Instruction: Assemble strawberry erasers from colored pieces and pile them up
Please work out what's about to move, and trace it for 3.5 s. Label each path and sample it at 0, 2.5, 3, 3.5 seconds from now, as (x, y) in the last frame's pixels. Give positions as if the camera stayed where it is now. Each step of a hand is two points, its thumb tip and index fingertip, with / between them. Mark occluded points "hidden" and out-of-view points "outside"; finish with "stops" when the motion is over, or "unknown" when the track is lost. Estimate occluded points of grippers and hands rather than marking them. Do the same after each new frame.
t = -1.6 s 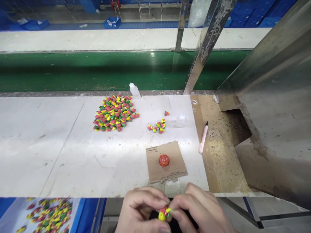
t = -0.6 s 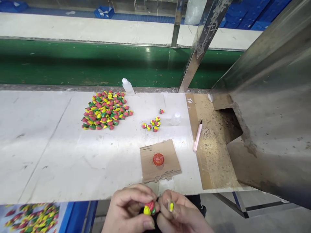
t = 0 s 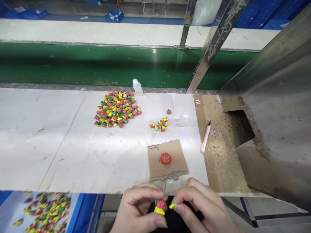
red, yellow and green strawberry eraser: (160, 207) hidden hidden (134, 170)
small yellow eraser piece: (172, 206) hidden hidden (176, 159)

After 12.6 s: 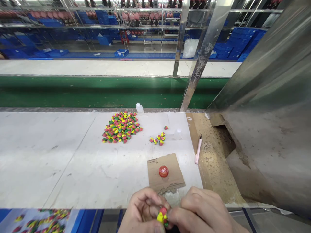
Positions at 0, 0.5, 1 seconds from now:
red, yellow and green strawberry eraser: (162, 216) (167, 217) (174, 227)
right hand: (180, 216)/(169, 220) (179, 219)/(179, 223) (177, 229)/(181, 224)

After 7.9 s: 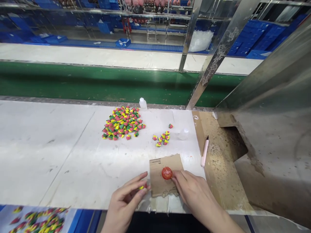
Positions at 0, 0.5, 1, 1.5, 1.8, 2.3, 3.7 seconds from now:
red, yellow and green strawberry eraser: (143, 187) (147, 202) (170, 226) (172, 228) (173, 230) outside outside
small yellow eraser piece: (175, 192) (173, 178) (172, 222) (177, 225) (179, 228) outside hidden
left hand: (147, 189)/(148, 184) (152, 211)/(145, 196) outside/(170, 222) outside/(174, 222) outside/(170, 222) outside/(177, 224) outside
right hand: (176, 175)/(173, 178) (178, 178)/(175, 183) (176, 220)/(179, 228) (188, 223)/(184, 231) (189, 224)/(185, 232) (194, 230)/outside outside

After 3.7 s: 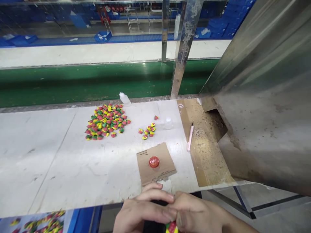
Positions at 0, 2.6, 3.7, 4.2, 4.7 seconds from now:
red, yellow and green strawberry eraser: (172, 228) hidden hidden hidden outside

